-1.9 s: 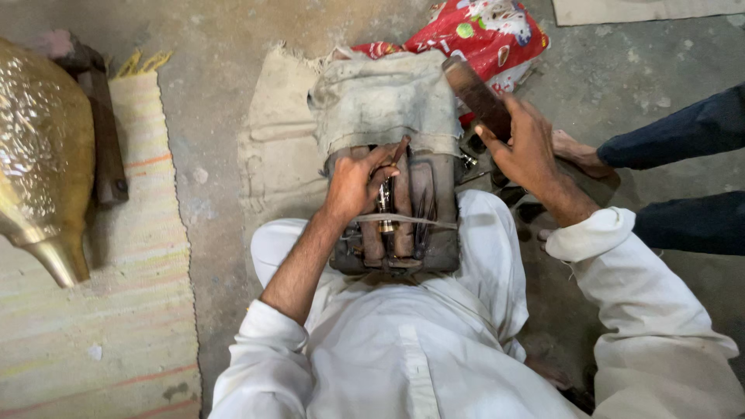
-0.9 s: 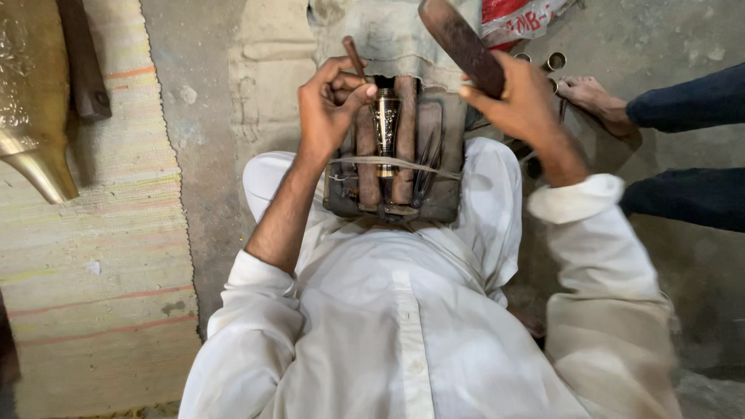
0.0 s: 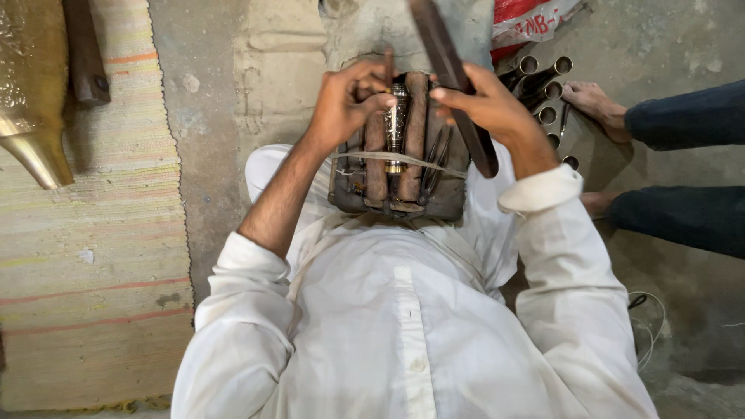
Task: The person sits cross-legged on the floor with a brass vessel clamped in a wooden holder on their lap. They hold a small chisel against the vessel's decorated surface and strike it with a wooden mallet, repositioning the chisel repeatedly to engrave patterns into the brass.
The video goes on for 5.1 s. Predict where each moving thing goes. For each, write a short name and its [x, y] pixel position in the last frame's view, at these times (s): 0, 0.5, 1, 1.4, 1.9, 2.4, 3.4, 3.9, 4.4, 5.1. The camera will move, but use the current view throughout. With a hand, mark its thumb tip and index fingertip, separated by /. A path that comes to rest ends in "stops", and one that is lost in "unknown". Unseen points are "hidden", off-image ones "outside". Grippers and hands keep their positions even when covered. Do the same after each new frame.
dark wooden mallet stick: [455, 84] [514, 114] [535, 107] [531, 106] [540, 101] [557, 100] [544, 110] [544, 115] [557, 106] [506, 140]
small engraving chisel: [388, 74] [426, 99] [431, 97] [432, 97] [435, 98] [433, 104] [432, 105] [434, 107] [437, 101] [430, 82]
left hand: [397, 95]/[396, 65] [420, 112]/[429, 88] [424, 112]/[431, 90] [426, 111]/[438, 85] [426, 114]/[438, 87] [422, 117]/[440, 92] [417, 116]/[434, 95] [415, 111]/[438, 96] [424, 113]/[437, 93] [425, 103]/[430, 71]
right hand: [424, 90]/[426, 75] [496, 132]/[514, 115] [528, 119]/[542, 94] [527, 118]/[535, 95] [528, 112]/[545, 96] [529, 113]/[560, 96] [541, 125]/[554, 93] [541, 132]/[548, 100] [545, 120]/[565, 92] [501, 143]/[487, 138]

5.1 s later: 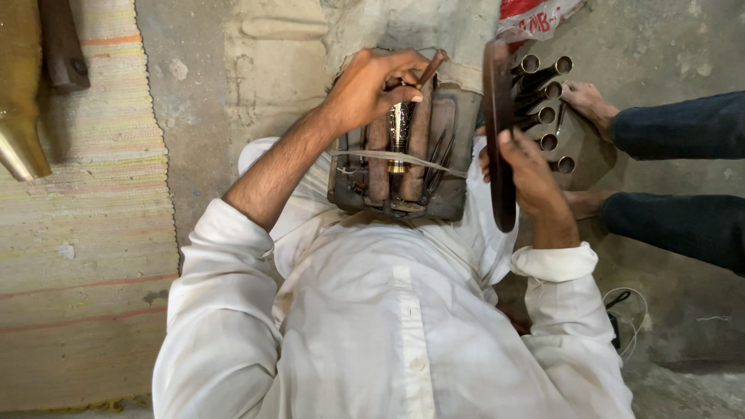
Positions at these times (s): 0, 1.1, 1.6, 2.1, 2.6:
dark wooden mallet stick: [499, 136] [466, 30] [499, 57] [416, 186] [424, 191]
small engraving chisel: [426, 74] [365, 86] [353, 95] [368, 186] [364, 201]
left hand: [420, 96]/[427, 63] [397, 89]/[376, 80] [370, 109]/[359, 94] [383, 199]/[360, 175] [383, 216]/[356, 179]
right hand: [495, 138]/[481, 133] [487, 10]/[469, 4] [489, 90]/[506, 72] [393, 196]/[422, 161] [406, 218]/[433, 167]

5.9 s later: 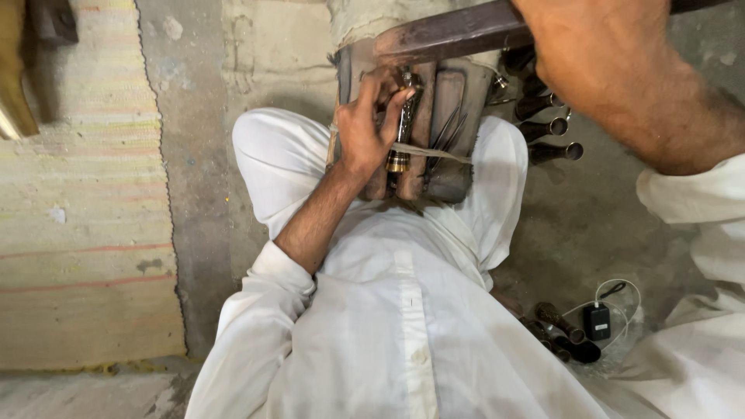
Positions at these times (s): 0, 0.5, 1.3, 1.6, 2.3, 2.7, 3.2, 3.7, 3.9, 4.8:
dark wooden mallet stick: [518, 21] [548, 38] [409, 75] [411, 75] [502, 61] [542, 43] [555, 27] [565, 41] [565, 21] [556, 19]
small engraving chisel: [393, 74] [390, 82] [334, 86] [339, 85] [419, 67] [417, 68] [418, 64] [419, 68] [416, 65] [425, 61]
left hand: [405, 91]/[386, 71] [404, 94]/[387, 88] [352, 100]/[338, 75] [357, 100]/[345, 75] [422, 87]/[414, 56] [418, 85]/[403, 64] [421, 84]/[410, 52] [419, 85]/[410, 57] [419, 84]/[406, 59] [424, 82]/[418, 48]
right hand: [551, 22]/[539, 1] [532, 50]/[524, 19] [381, 99]/[408, 72] [384, 100]/[407, 74] [486, 92]/[501, 75] [532, 47]/[538, 16] [549, 49]/[545, 15] [550, 44]/[552, 22] [539, 43]/[551, 10] [548, 35]/[554, 9]

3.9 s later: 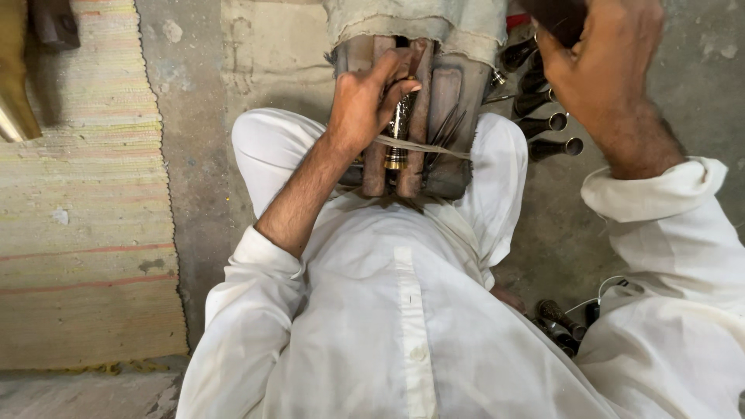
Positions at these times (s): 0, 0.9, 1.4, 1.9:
dark wooden mallet stick: [563, 16] [554, 14] [586, 14] [568, 28]
left hand: [418, 82]/[404, 58] [423, 80]/[416, 46] [422, 82]/[422, 42] [424, 82]/[426, 42]
right hand: [538, 39]/[549, 6] [547, 31]/[552, 4] [545, 30]/[563, 6] [558, 47]/[571, 12]

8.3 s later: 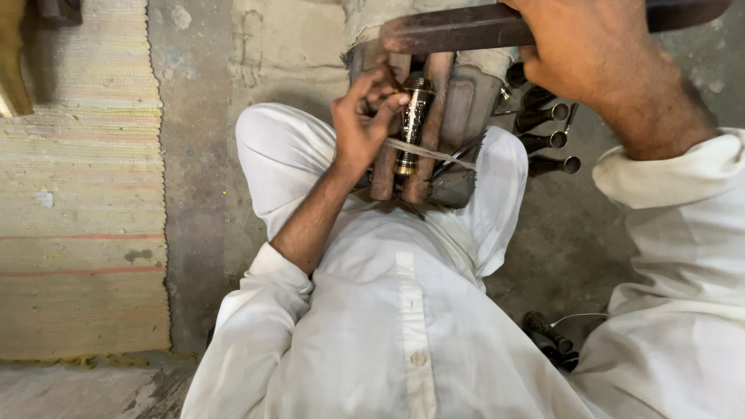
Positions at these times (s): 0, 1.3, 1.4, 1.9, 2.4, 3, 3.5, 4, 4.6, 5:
dark wooden mallet stick: hidden [527, 53] [520, 64] [519, 83] [526, 86] [529, 110] [550, 114] [537, 129] [566, 127] [541, 137]
small engraving chisel: [395, 77] [405, 83] [401, 84] [413, 90] [431, 100] [442, 111] [442, 110] [446, 111] stops
left hand: [400, 92]/[391, 67] [410, 103]/[403, 73] [406, 103]/[400, 75] [412, 111]/[409, 81] [423, 118]/[431, 86] [424, 123]/[445, 97] [421, 121]/[443, 94] [420, 126]/[451, 97] [433, 128]/[452, 100] [434, 130]/[449, 103]

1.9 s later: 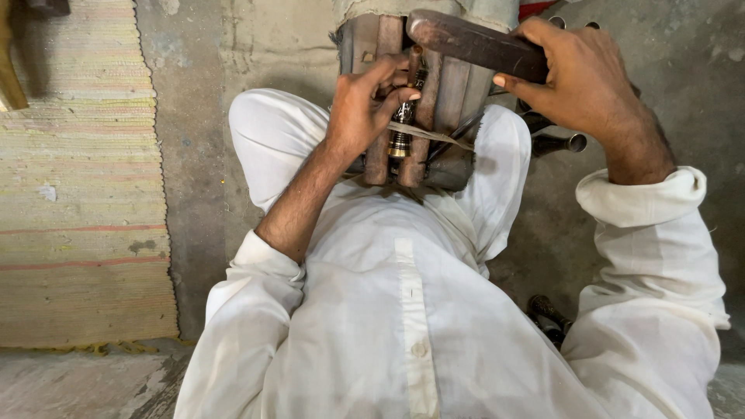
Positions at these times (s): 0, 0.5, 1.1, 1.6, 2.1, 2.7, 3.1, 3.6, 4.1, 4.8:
dark wooden mallet stick: [524, 58] [531, 61] [535, 86] [557, 90] [543, 107] [574, 103] [548, 115] [521, 115] [534, 69] [570, 68]
small engraving chisel: [413, 70] [431, 80] [443, 91] [443, 90] [447, 90] [449, 90] [449, 92] [413, 76] [430, 83] [430, 83]
left hand: [412, 92]/[408, 60] [424, 99]/[432, 65] [425, 104]/[446, 76] [422, 102]/[444, 73] [421, 107]/[452, 76] [434, 109]/[453, 79] [435, 111]/[451, 82] [414, 97]/[409, 62] [419, 100]/[430, 68] [422, 101]/[432, 69]
right hand: [501, 83]/[518, 51] [510, 82]/[527, 58] [525, 99]/[538, 82] [528, 112]/[544, 96] [529, 118]/[545, 104] [534, 121]/[562, 102] [536, 123]/[556, 106] [503, 138]/[518, 113] [516, 84]/[536, 59] [566, 84]/[570, 54]

